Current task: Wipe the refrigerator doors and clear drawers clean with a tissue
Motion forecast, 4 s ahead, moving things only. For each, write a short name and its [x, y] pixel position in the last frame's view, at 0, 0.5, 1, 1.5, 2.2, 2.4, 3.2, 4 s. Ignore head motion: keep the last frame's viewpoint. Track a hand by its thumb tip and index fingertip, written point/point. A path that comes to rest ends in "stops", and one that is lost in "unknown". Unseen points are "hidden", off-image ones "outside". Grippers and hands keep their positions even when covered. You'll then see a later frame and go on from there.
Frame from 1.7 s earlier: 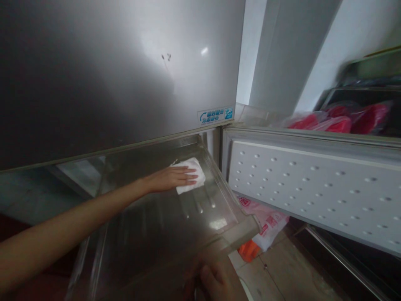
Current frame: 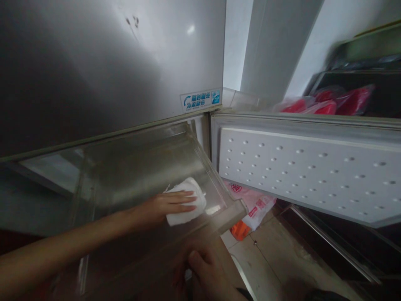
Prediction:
white tissue: [185, 201] [208, 200] [208, 201] [212, 200] [211, 200] [212, 200] [209, 198] [209, 200]
left hand: [176, 220]/[192, 216] [209, 213]/[220, 218] [210, 218]/[213, 229] [219, 214]/[226, 220] [219, 212]/[226, 217] [219, 214]/[225, 217] [212, 205]/[221, 215] [214, 222]/[227, 222]

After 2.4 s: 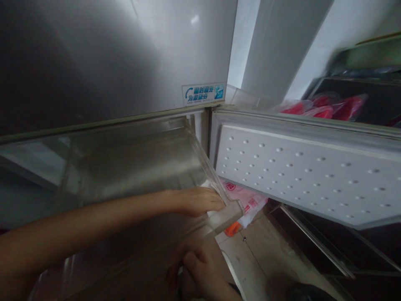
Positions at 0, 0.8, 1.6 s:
left hand: [215, 213]/[220, 216] [209, 204]/[217, 214] [210, 221]/[223, 221]

